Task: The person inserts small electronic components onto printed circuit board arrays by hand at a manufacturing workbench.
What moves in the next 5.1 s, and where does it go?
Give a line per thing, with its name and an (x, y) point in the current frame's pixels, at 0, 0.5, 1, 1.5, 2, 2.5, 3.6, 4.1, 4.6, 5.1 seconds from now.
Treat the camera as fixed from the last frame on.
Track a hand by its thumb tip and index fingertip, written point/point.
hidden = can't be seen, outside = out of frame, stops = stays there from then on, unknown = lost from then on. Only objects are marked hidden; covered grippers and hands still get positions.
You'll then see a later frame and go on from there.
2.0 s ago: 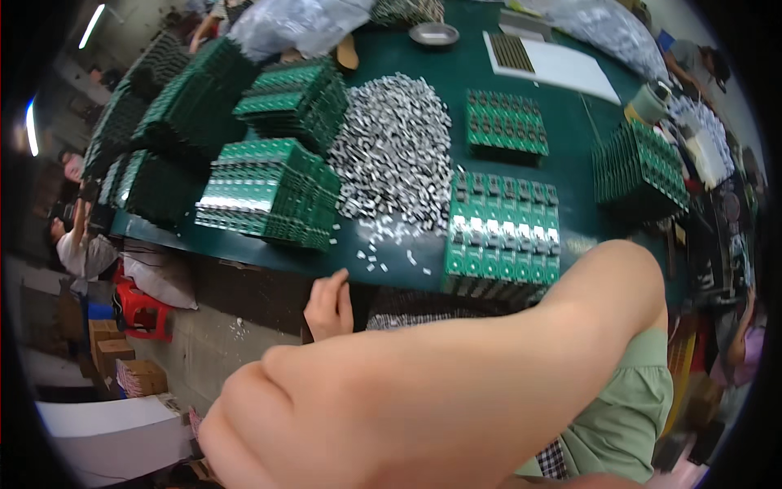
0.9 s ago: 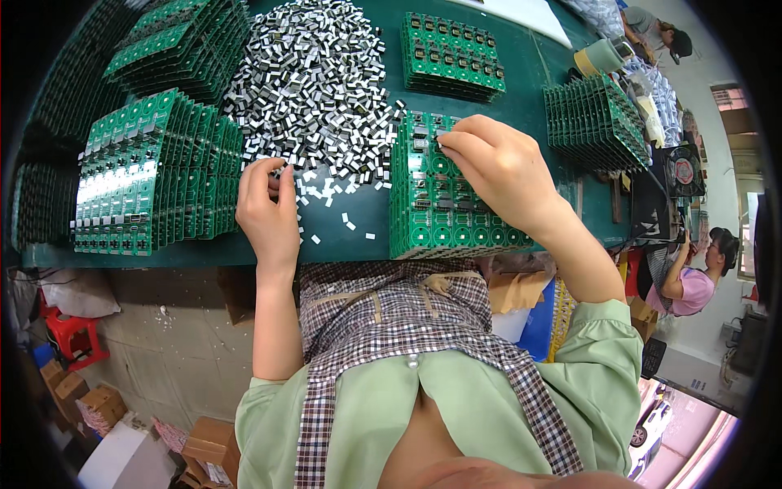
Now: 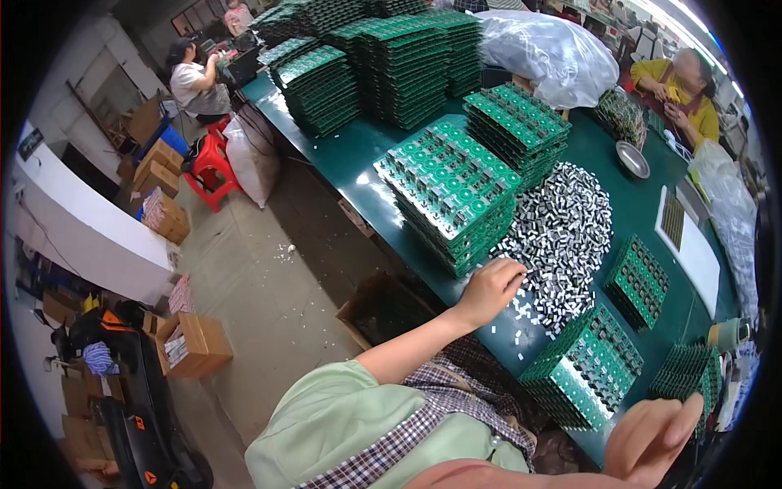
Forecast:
small black and white component: hidden hidden hidden (553, 290) (579, 378) (577, 381) (565, 393) (563, 383) (586, 370) (607, 345)
left hand: (518, 276)/(518, 269) (513, 268)/(513, 262) (512, 270)/(512, 265) (541, 299)/(550, 292) (567, 379)/(574, 375) (566, 385)/(565, 374) (552, 396)/(552, 389) (552, 382)/(559, 371) (536, 357)/(538, 355) (507, 276)/(510, 259)

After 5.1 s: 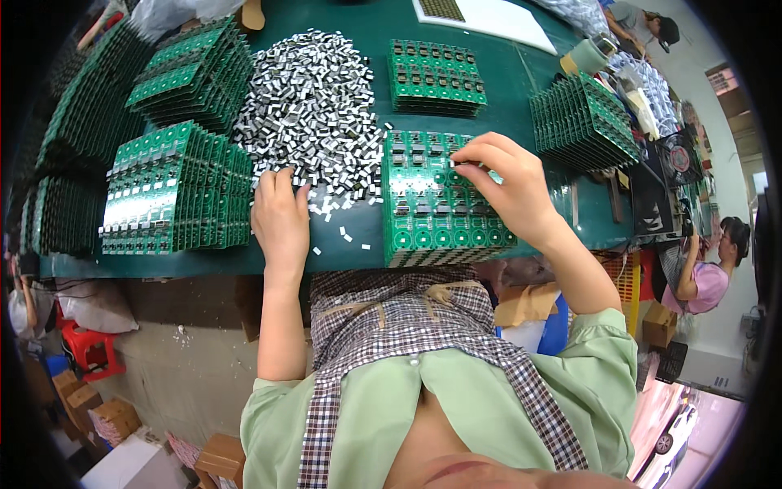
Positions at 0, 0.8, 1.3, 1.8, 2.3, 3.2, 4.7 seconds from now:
small black and white component: (452, 164) (438, 157) (437, 156) (439, 155) (438, 154) (438, 158) hidden
small black and white component: hidden hidden hidden (310, 185) (310, 184) hidden (466, 228)
left hand: (301, 187)/(289, 172) (309, 190)/(304, 182) (314, 194)/(308, 188) (309, 189)/(307, 180) (311, 189)/(307, 180) (314, 186)/(310, 177) (456, 247)/(447, 236)
right hand: (462, 169)/(463, 157) (450, 162)/(445, 153) (457, 164)/(444, 153) (452, 163)/(447, 153) (451, 163)/(447, 153) (460, 168)/(448, 158) (470, 229)/(469, 210)

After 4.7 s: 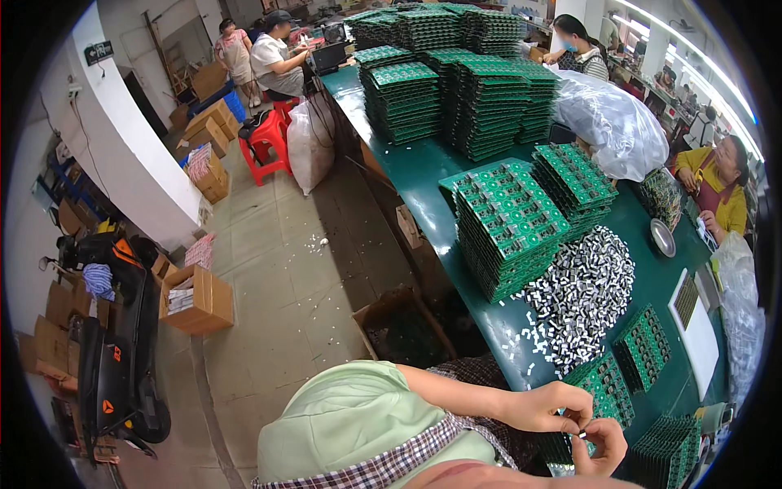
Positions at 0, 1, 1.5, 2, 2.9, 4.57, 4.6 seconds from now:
small black and white component: (582, 433) (597, 422) (604, 425) (609, 422) (612, 401) stops
left hand: (573, 434)/(577, 424) (574, 417)/(574, 407) (541, 326)/(555, 312) (537, 321)/(546, 313) (535, 310)/(543, 305) (554, 418)/(574, 419) (553, 420)/(573, 421)
right hand: (575, 438)/(588, 429) (590, 430)/(601, 423) (599, 433)/(608, 426) (607, 429)/(614, 422) (612, 410)/(619, 404) (624, 402)/(620, 406) (623, 402)/(619, 406)

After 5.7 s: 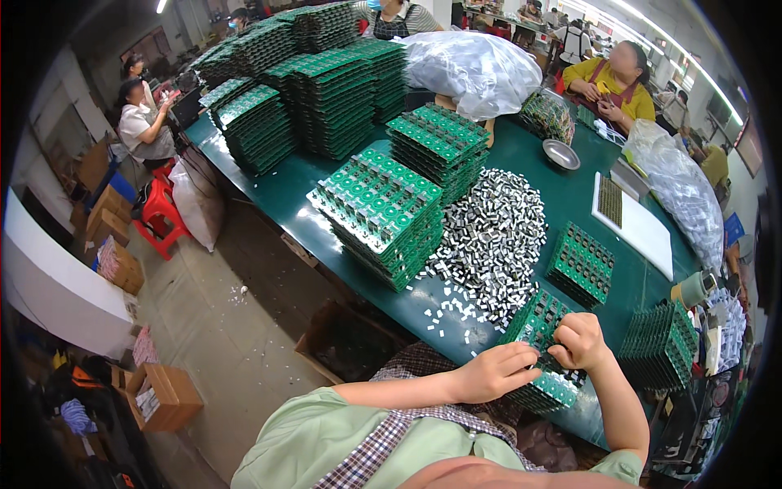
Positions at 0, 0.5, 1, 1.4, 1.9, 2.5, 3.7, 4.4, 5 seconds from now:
small black and white component: hidden hidden hidden hidden (545, 358) (547, 359) (544, 378) (539, 373) (544, 370)
left hand: (520, 381)/(536, 371) (521, 380)/(537, 369) (526, 379)/(540, 367) (529, 365)/(539, 353) (535, 366)/(542, 354) (537, 366)/(546, 355) (531, 383)/(534, 373) (530, 378)/(531, 368) (526, 375)/(528, 365)
right hand: (542, 353)/(564, 343) (545, 351)/(562, 343) (551, 347)/(565, 342) (565, 338)/(572, 332) (541, 368)/(552, 357) (543, 372)/(554, 360) (544, 386)/(554, 377) unknown

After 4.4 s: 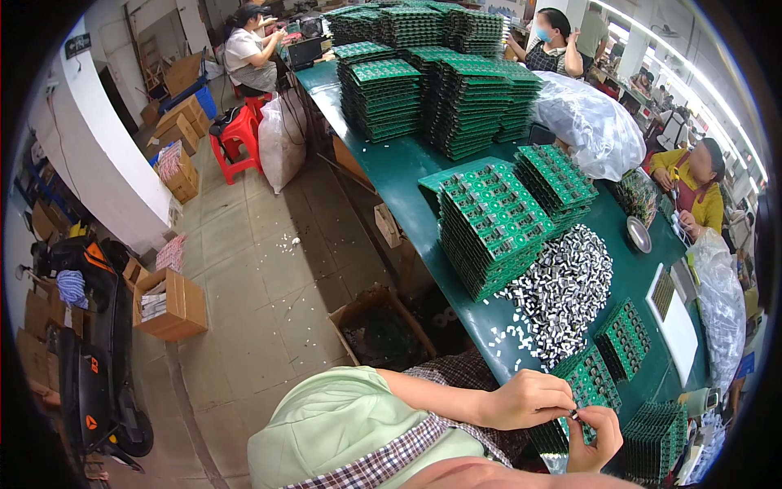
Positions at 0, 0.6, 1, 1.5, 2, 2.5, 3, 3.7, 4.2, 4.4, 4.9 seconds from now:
small black and white component: (574, 413) (575, 413) (572, 416) (586, 418) (613, 421) (610, 422) (608, 423) (604, 438) (605, 403) (603, 398) (603, 395)
left hand: (564, 415)/(570, 406) (561, 413)/(568, 403) (559, 413)/(566, 405) (549, 411)/(555, 404) (467, 393)/(465, 388) (465, 398)/(469, 395) (453, 397)/(468, 392) (498, 307)/(506, 290) (504, 307)/(499, 302) (503, 308)/(506, 300) (505, 309)/(510, 301)

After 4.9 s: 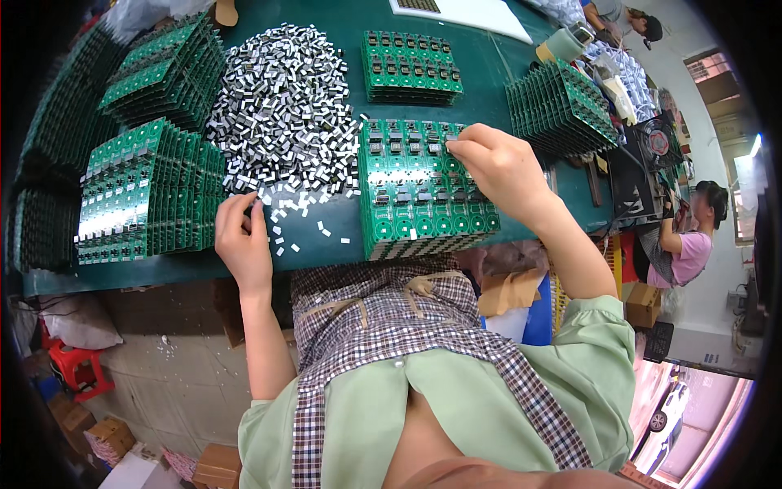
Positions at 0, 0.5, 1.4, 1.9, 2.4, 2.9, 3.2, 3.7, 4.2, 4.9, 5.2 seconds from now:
small black and white component: (259, 197) (402, 258) (422, 273) (420, 246) (518, 164) (506, 157) (507, 158) (504, 155) (518, 146) (520, 155) (497, 159)
left hand: (258, 204)/(253, 193) (391, 261)/(387, 246) (410, 279)/(401, 269) (400, 251)/(392, 244) (282, 187)/(275, 174) (279, 188)/(272, 177) (276, 183)/(274, 169) (277, 187)/(279, 171) (280, 183)/(285, 163) (275, 182)/(278, 169) (268, 180)/(269, 168)
right hand: (464, 158)/(458, 146) (412, 263)/(407, 250) (421, 278)/(423, 261) (429, 249)/(432, 236) (515, 171)/(521, 161) (505, 162)/(509, 156) (505, 164)/(510, 155) (504, 161)/(508, 154) (517, 151)/(519, 144) (522, 162)/(524, 150) (507, 163)/(506, 150)

